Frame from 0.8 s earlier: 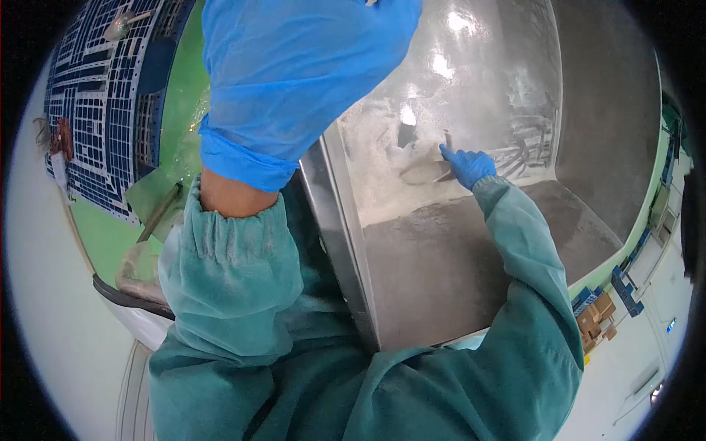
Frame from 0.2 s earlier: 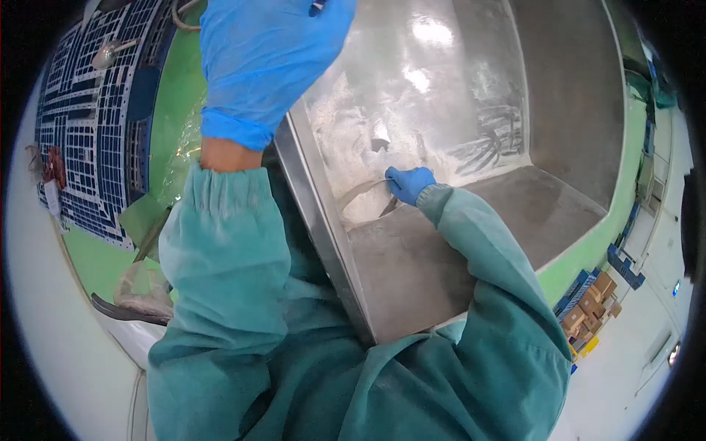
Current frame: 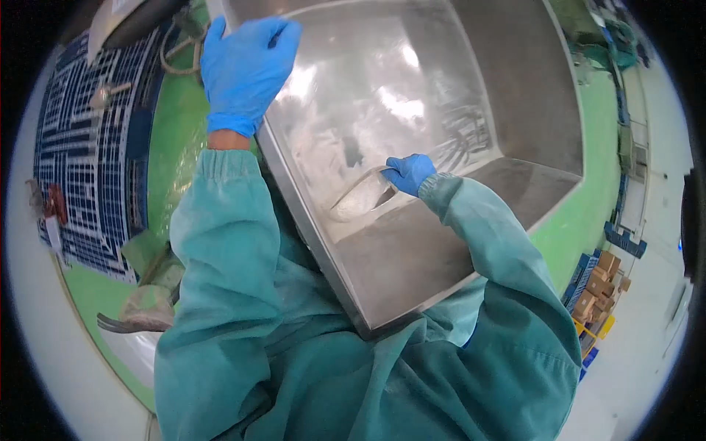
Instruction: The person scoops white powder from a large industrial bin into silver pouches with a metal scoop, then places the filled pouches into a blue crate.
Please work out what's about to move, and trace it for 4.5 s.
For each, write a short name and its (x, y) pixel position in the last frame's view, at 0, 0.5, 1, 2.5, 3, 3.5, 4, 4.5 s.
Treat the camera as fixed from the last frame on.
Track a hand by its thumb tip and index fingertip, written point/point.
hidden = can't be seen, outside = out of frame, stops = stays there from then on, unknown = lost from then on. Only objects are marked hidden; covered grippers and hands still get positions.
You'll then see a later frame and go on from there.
metal scoop: (363, 196) (490, 205) (551, 378) (392, 138) (325, 174) (389, 152) (346, 215) (376, 219)
left hand: (301, 29)/(286, 32) (297, 41)/(288, 41) (307, 56)/(288, 59) (304, 47)/(291, 53) (306, 48)/(295, 45) (306, 44)/(296, 43) (299, 37)/(296, 48) (304, 35)/(291, 36)
right hand: (386, 173)/(390, 168) (511, 234)/(494, 253) (544, 396)/(533, 396) (421, 143)/(419, 136) (366, 175)/(347, 157) (421, 167)/(411, 146) (377, 205)/(354, 192) (406, 199)/(396, 186)

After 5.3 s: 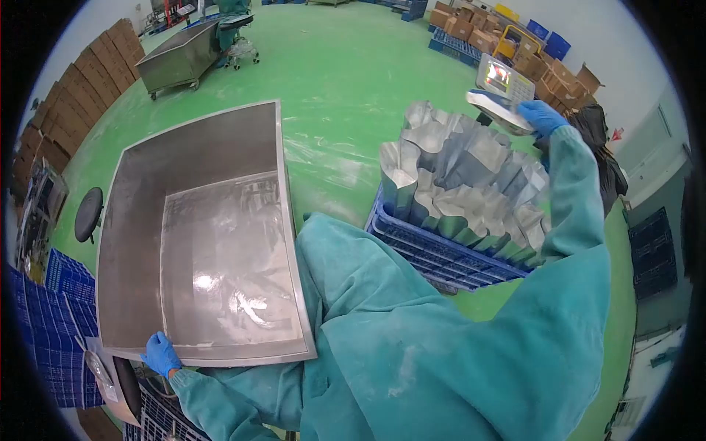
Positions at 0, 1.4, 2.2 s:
metal scoop: (499, 112) (261, 294) (245, 281)
right hand: (517, 109)/(514, 112) (272, 269)/(273, 267) (249, 260)/(233, 266)

